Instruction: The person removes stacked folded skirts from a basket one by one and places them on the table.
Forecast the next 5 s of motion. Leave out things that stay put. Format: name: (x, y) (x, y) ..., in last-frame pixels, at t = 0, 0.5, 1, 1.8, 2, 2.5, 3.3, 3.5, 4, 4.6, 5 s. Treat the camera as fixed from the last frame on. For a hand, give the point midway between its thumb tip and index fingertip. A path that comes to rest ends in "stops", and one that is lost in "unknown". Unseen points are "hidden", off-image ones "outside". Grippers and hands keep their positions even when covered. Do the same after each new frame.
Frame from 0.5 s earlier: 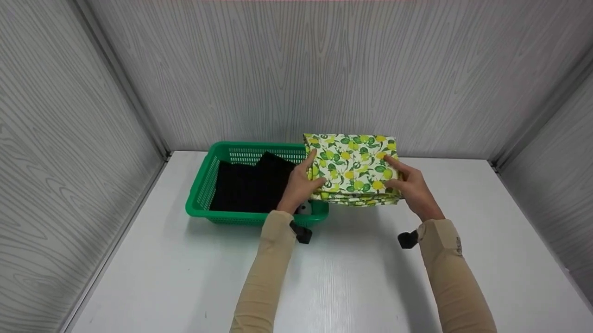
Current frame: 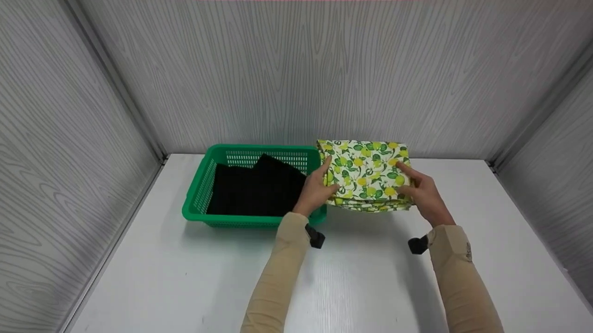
lemon-print folded skirt: (366, 175) (376, 184) (379, 198) (374, 209) (374, 208) (372, 199) (369, 187) stops
left hand: (331, 165) (341, 175) (348, 193) (349, 221) (352, 236) (352, 227) (360, 211) (359, 196) (319, 186) (279, 183) (259, 181)
right hand: (393, 171) (400, 178) (399, 191) (404, 212) (405, 228) (396, 223) (390, 200) (383, 193) (358, 182) (325, 173) (300, 175)

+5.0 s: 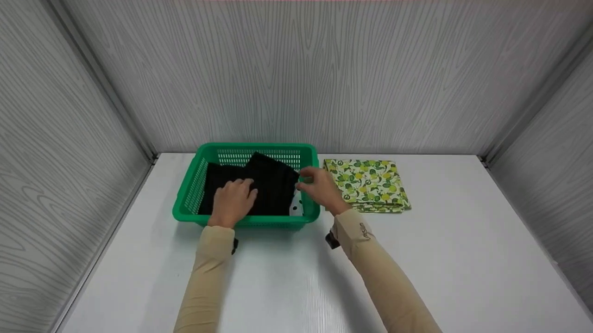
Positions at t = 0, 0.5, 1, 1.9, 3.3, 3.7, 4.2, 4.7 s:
black folded skirt: (249, 188) (249, 188) (249, 188) (250, 188) (254, 190) (256, 188) (260, 179) (270, 173)
left hand: (251, 180) (229, 181) (217, 183) (212, 183) (226, 185) (225, 177) (226, 169) (237, 163)
right hand: (293, 174) (279, 179) (275, 181) (273, 189) (273, 187) (276, 179) (282, 169) (294, 164)

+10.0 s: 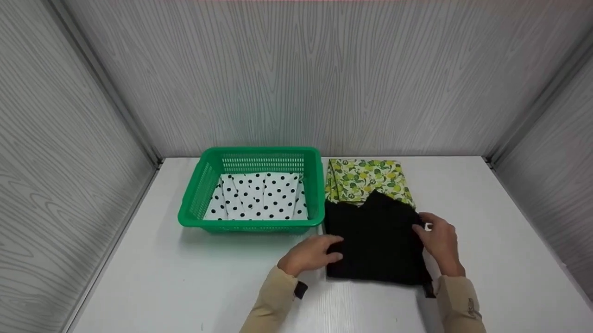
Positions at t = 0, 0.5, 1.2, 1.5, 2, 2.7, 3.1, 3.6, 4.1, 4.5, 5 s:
left hand: (337, 241) (305, 201) (261, 189) (252, 187) (242, 183) unknown
right hand: (411, 215) (362, 190) (311, 178) (296, 176) (279, 179) (277, 181) (285, 181) (283, 188) (281, 194) (284, 188) (284, 189)

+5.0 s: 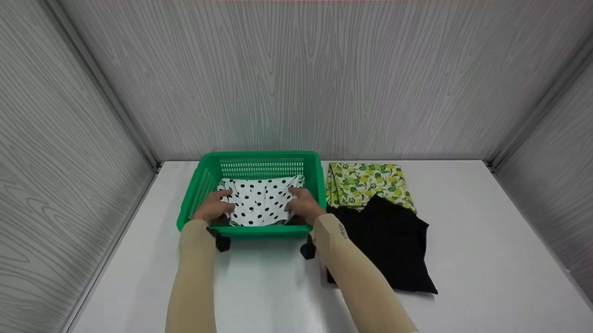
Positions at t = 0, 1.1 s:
white polka-dot folded skirt: (260, 201) (284, 181)
left hand: (228, 196) (243, 176)
right hand: (284, 194) (313, 171)

